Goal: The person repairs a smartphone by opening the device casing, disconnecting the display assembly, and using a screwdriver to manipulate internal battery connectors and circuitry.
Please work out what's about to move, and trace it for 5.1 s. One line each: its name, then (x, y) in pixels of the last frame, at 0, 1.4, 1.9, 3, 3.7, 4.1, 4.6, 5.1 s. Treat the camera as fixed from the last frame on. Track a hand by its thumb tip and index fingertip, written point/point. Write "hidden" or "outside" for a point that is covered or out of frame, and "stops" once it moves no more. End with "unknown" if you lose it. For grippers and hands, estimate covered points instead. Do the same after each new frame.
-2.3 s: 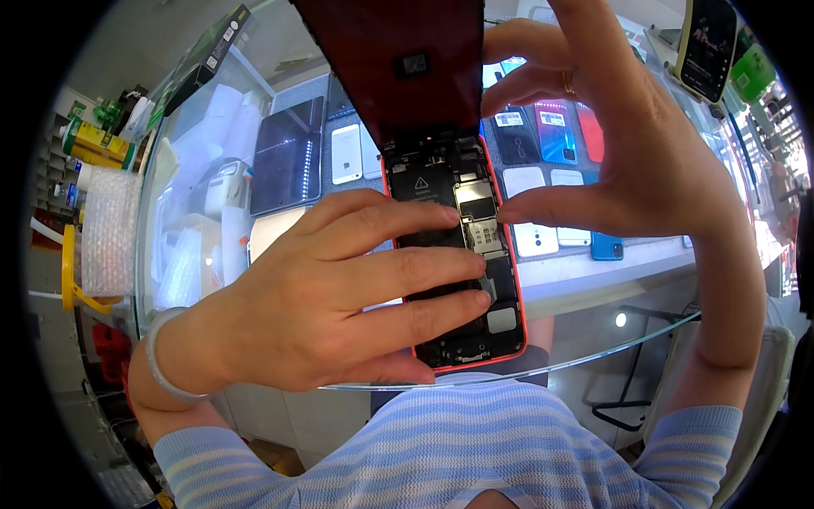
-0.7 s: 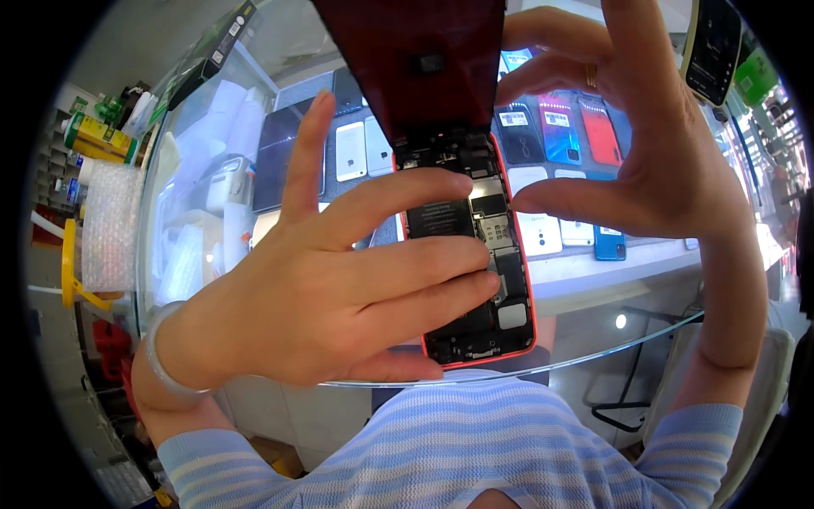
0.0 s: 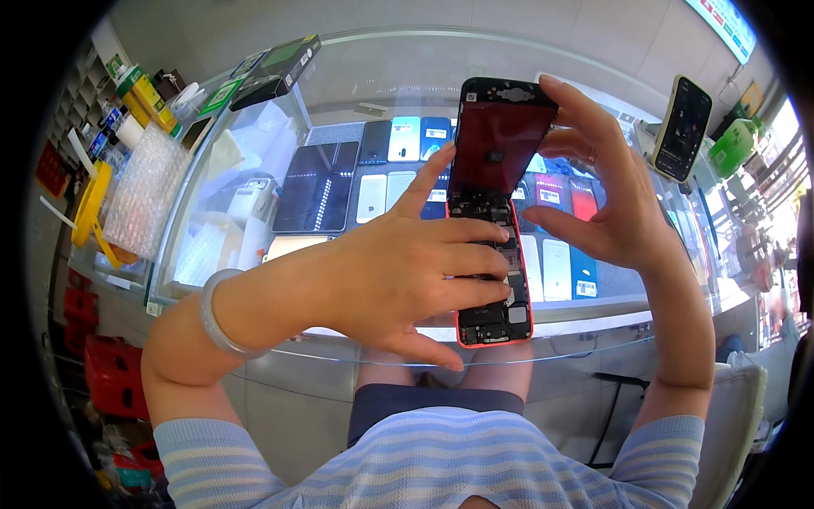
opened red smartphone: (483, 216) (483, 218) (487, 222) (486, 223) (498, 216) stops
gray precision screwdriver: hidden (587, 166) (587, 166) (598, 176) (569, 89) (369, 65) (349, 79) (356, 72)
left hand: (459, 362)/(494, 298) (448, 361)/(494, 296) (455, 362)/(495, 296) (454, 363)/(490, 296) (460, 370)/(496, 296) (465, 376)/(488, 303) (474, 373)/(483, 308) (474, 377)/(486, 306)
right hand: (534, 211)/(543, 81) (663, 143)/(687, 49) (687, 206)/(683, 185) (593, 169)/(576, 157) (588, 70)/(579, 70) (386, 47)/(383, 53) (365, 63)/(360, 71) (379, 53)/(372, 57)

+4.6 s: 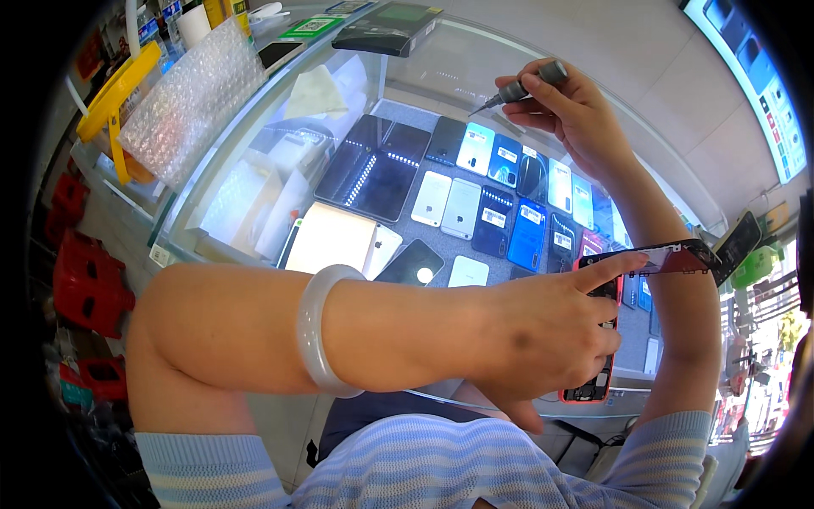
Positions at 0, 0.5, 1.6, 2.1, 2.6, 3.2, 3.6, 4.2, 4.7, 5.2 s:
opened red smartphone: (603, 290) (603, 290) (594, 295) (592, 288) (592, 287) (589, 289) stops
gray precision screwdriver: (521, 88) (537, 87) (670, 351) (659, 357) (659, 356) (657, 359) (659, 360) (698, 318) (719, 335) (707, 327)
left hand: (540, 418)/(560, 361) (540, 421)/(564, 359) (534, 427)/(575, 358) (535, 423)/(573, 356) (542, 408)/(578, 351) (536, 424)/(566, 358) (538, 424)/(566, 359) (542, 433)/(567, 360) (522, 422)/(572, 356) (518, 426)/(568, 354)
right hand: (530, 76)/(515, 79) (553, 77)/(538, 74) (650, 372)/(654, 358) (634, 379)/(650, 361) (634, 379)/(649, 360) (631, 380)/(645, 364) (631, 379)/(644, 364) (700, 324)/(725, 257) (646, 343)/(749, 273) (622, 331)/(731, 280)

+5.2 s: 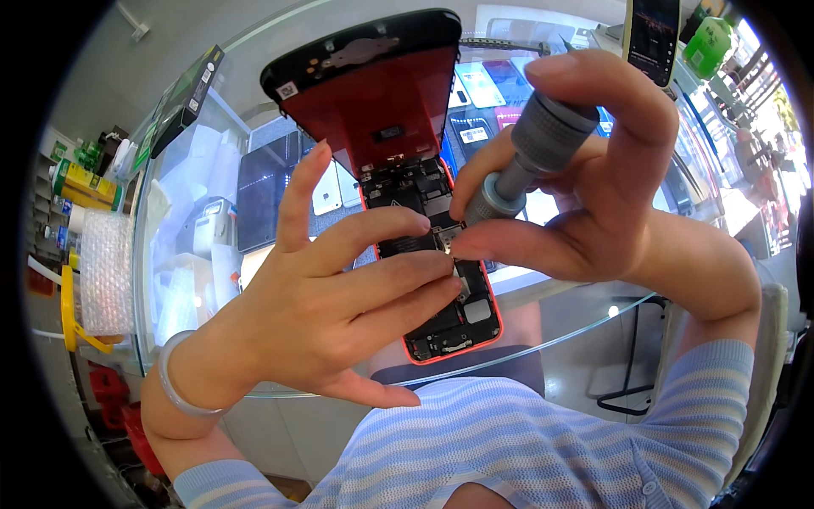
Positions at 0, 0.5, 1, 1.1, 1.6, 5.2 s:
gray precision screwdriver: (515, 176) (507, 174) (509, 174) (509, 173) (525, 155) hidden
right hand: (459, 239)/(569, 23) (461, 233)/(535, 47) (463, 226)/(529, 48) (464, 221)/(525, 45) (470, 209)/(516, 54) unknown

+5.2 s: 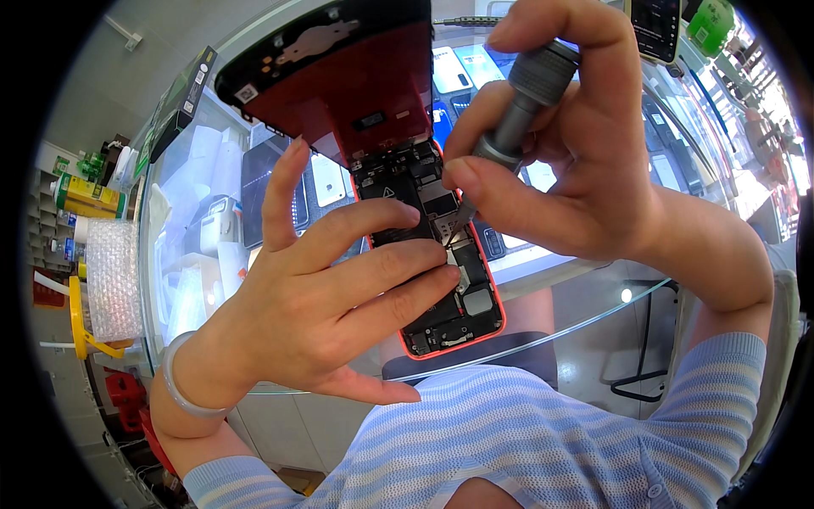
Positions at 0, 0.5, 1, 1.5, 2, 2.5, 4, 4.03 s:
opened red smartphone: (407, 191) (408, 191) (407, 191) (408, 192) (407, 190) (391, 172) (410, 179) (410, 178)
gray precision screwdriver: hidden hidden (503, 122) (503, 119) (513, 143) (454, 250) (477, 230) (477, 220)
left hand: (431, 394)/(426, 278) (433, 395)/(428, 278) (432, 399)/(428, 278) (431, 397)/(430, 278) (428, 394)/(433, 275) (414, 387)/(445, 281) (422, 371)/(443, 284) (422, 371)/(444, 284)

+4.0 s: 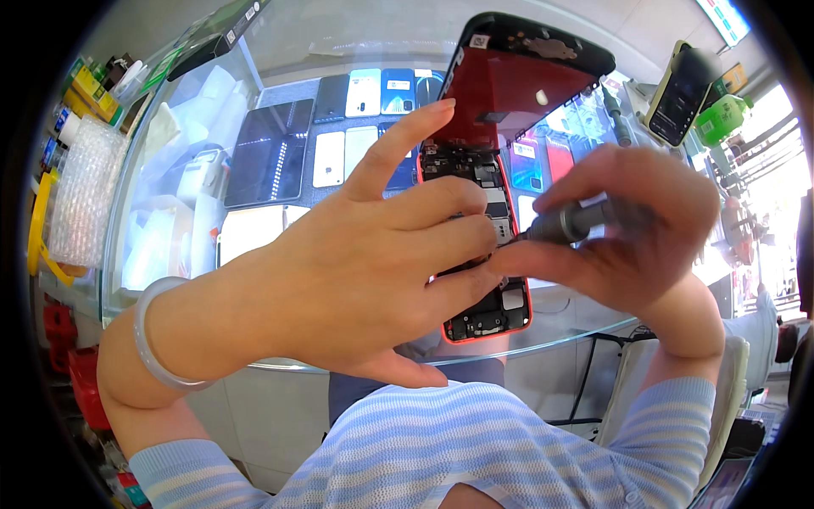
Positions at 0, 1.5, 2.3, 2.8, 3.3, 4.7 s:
gray precision screwdriver: (575, 221) (638, 187) (598, 238) (586, 240) (612, 213) (569, 281)
left hand: (430, 363)/(477, 280) (441, 370)/(478, 280) (448, 377)/(448, 288) (436, 372)/(449, 293) (447, 379)/(453, 289) (458, 379)/(461, 289)
right hand: (517, 237)/(590, 102) (592, 202)/(675, 73) (569, 250)/(625, 150) (556, 260)/(601, 170) (566, 256)/(608, 151) (562, 301)/(574, 269)

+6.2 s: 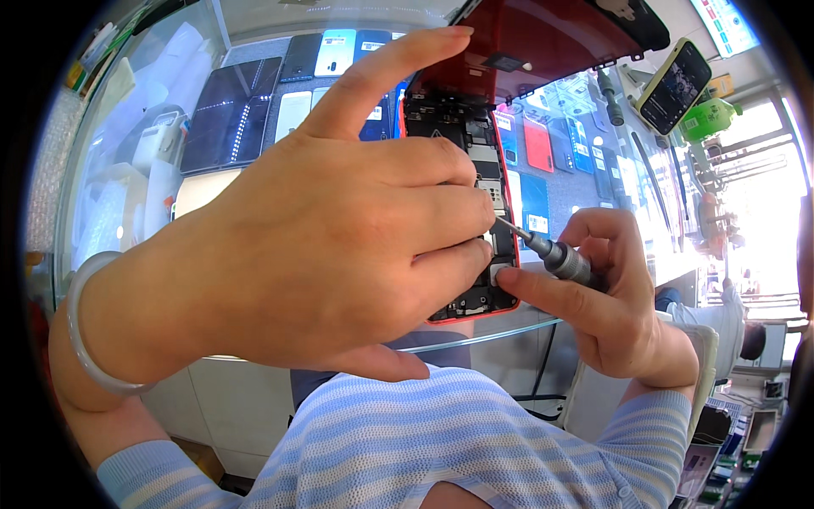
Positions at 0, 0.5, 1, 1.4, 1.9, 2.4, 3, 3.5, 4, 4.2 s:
gray precision screwdriver: (562, 260) (550, 254) (547, 244) (543, 251) (540, 227) (535, 236) (533, 234) (587, 255) (575, 268) (572, 273)
left hand: (422, 358)/(466, 255) (419, 344)/(463, 246) (429, 349)/(454, 245) (428, 354)/(458, 255) (419, 336)/(444, 245) (426, 348)/(444, 247) (414, 334)/(445, 242) (425, 337)/(447, 248) (428, 342)/(449, 247) (430, 346)/(450, 248)
right hand: (554, 279)/(513, 274) (555, 276)/(507, 269) (557, 267)/(508, 266) (556, 272)/(507, 266) (562, 261)/(517, 252) (553, 259)/(508, 253) (549, 263)/(508, 248) (587, 268)/(583, 241) (570, 280)/(567, 257) (570, 288)/(568, 266)

